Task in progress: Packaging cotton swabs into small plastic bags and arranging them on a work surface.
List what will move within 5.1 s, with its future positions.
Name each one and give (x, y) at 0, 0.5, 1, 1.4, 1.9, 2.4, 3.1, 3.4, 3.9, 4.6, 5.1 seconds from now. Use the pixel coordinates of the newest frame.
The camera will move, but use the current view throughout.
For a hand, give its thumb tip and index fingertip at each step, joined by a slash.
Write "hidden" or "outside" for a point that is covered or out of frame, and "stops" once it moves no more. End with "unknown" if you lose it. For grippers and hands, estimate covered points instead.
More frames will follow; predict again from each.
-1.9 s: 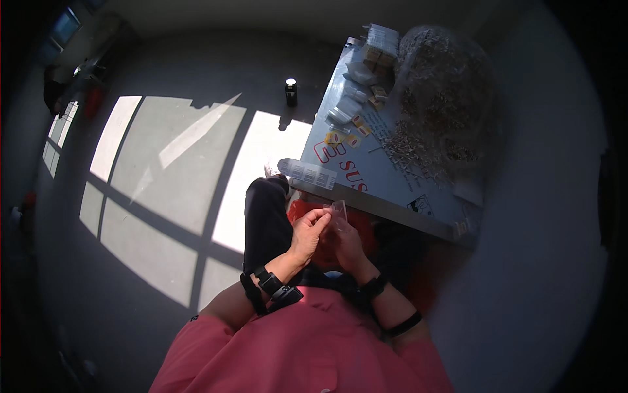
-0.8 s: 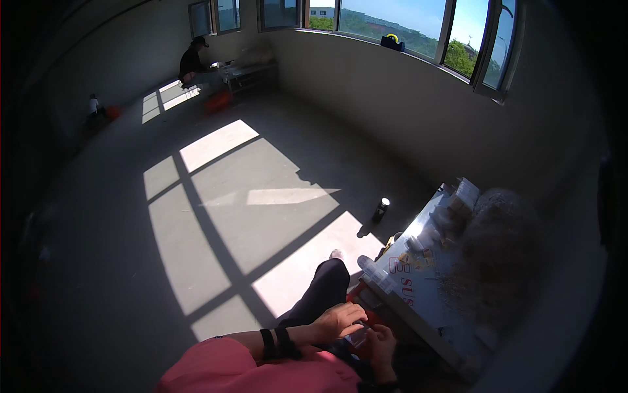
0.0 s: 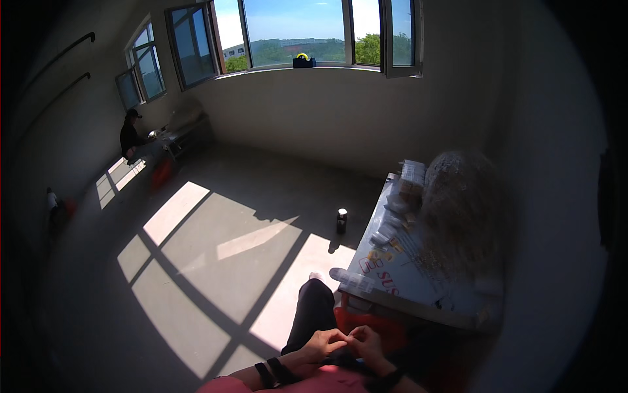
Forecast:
small clear plastic bag: (342, 330) (333, 322) (322, 313) (340, 304) (320, 277) (320, 274) (324, 270) (322, 270) (319, 277) (325, 266) (333, 285)
left hand: (346, 344)/(345, 341) (339, 333)/(336, 328) (328, 322)/(326, 319) (337, 306)/(335, 303) (321, 280)/(317, 279) (324, 278)/(321, 278) (330, 275)/(327, 274) (334, 279)/(331, 275) (322, 276)/(312, 279) (328, 271)/(327, 268) (326, 291)/(326, 290)
right hand: (346, 339)/(350, 334) (339, 329)/(344, 325) (326, 318)/(330, 315) (345, 307)/(350, 300) (349, 299)/(351, 288) (352, 290)/(353, 282) (332, 267)/(334, 263) (334, 268)/(332, 263) (334, 270)/(332, 266) (330, 266)/(331, 263) (327, 288)/(331, 293)

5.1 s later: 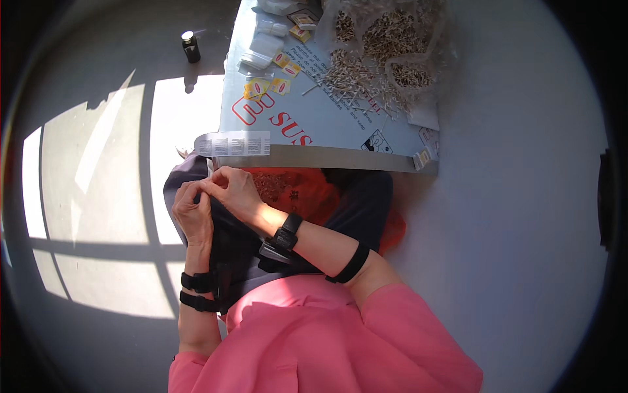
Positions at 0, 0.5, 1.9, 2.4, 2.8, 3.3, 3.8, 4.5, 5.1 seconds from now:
small clear plastic bag: (210, 169) (202, 186) (196, 162) (190, 150) (187, 149) (181, 149) (197, 148) stops
left hand: (205, 184)/(204, 182) (208, 200)/(212, 196) (193, 170)/(190, 171) (187, 151)/(183, 154) (191, 148)/(188, 150) (208, 151)/(193, 150) (210, 148)/(215, 146) (209, 148)/(216, 148) (226, 150)/(223, 146)
right hand: (204, 182)/(214, 182) (212, 196)/(215, 199) (200, 165)/(200, 165) (219, 152)/(218, 144) (215, 134)/(216, 129) (203, 137)/(200, 130) (209, 135)/(207, 128) (216, 128)/(217, 123) (218, 130)/(223, 129)

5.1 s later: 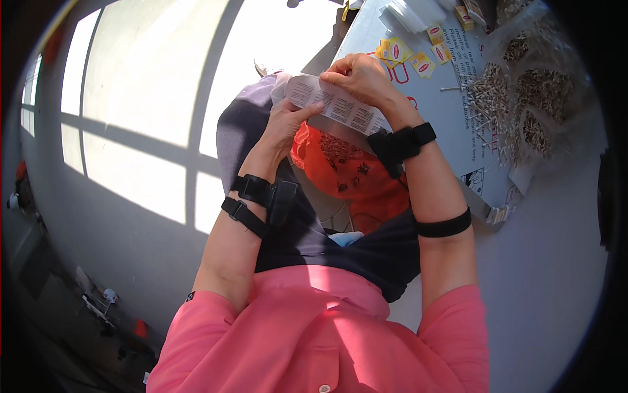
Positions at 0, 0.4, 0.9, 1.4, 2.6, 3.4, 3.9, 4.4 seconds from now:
left hand: (323, 102)/(320, 94) (318, 95)/(317, 93) (308, 96)/(310, 92) (301, 87)/(307, 86) (412, 133)/(415, 130) (419, 137)/(428, 127) (414, 146)/(423, 142) (411, 149)/(422, 145)
right hand: (323, 74)/(329, 75) (329, 69)/(331, 70) (356, 98)/(357, 85) (345, 120)/(335, 98) (454, 134)/(458, 132) (454, 135)/(461, 132) (466, 133)/(471, 137) (455, 136)/(459, 134)

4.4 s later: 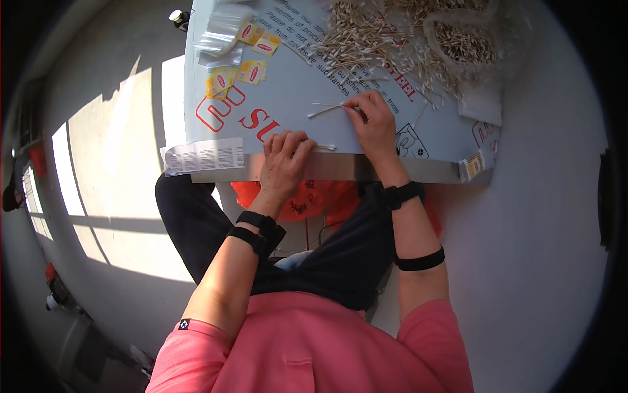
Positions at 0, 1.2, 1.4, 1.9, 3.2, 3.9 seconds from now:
left hand: (307, 152)/(313, 143) (311, 149)/(314, 126) (310, 148)/(315, 126) (310, 148)/(315, 126) (309, 146)/(310, 116) (307, 147)/(312, 121)
right hand: (347, 111)/(350, 106) (354, 115)/(357, 113) (373, 94)/(381, 99) (353, 118)/(359, 112) (326, 123)/(324, 119) (353, 118)/(360, 118)

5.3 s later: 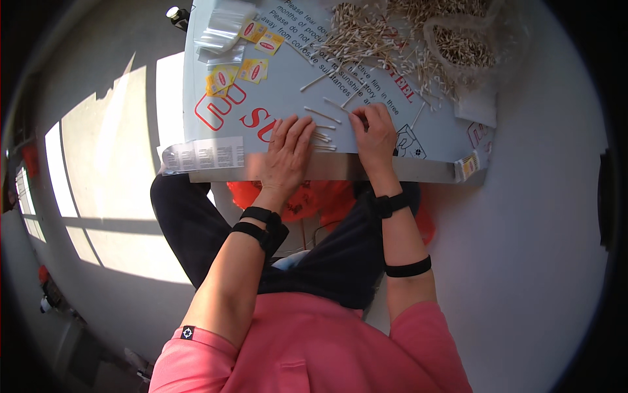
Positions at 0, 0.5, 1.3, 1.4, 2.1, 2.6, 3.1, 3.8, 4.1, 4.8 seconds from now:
right hand: (354, 118)/(359, 115) (330, 123)/(332, 119) (327, 95)/(326, 85) (328, 106)/(331, 97) (334, 103)/(335, 100) (332, 115)/(330, 113) (342, 112)/(342, 110) (367, 105)/(374, 106) (348, 101)/(357, 102) (343, 98)/(351, 100)

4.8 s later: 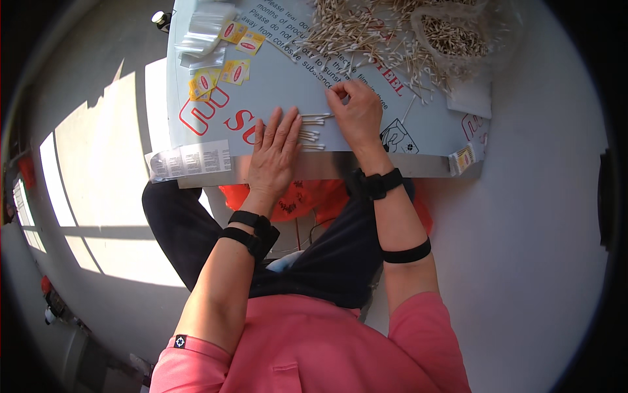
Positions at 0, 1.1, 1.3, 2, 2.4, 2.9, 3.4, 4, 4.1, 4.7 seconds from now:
single cotton swab: hidden (328, 116) (302, 192) hidden hidden hidden hidden hidden hidden hidden
single cotton swab: hidden hidden (334, 116) (334, 116) (333, 113) (336, 116) (336, 116) (336, 116) (336, 116) (305, 105)
right hand: (330, 95)/(337, 96) (340, 129)/(340, 121) (314, 193)/(313, 187) (351, 111)/(356, 105) (354, 111)/(359, 105) (365, 97)/(372, 96) (354, 98)/(356, 91) (369, 111)/(372, 109) (367, 114)/(371, 111) (324, 106)/(323, 102)

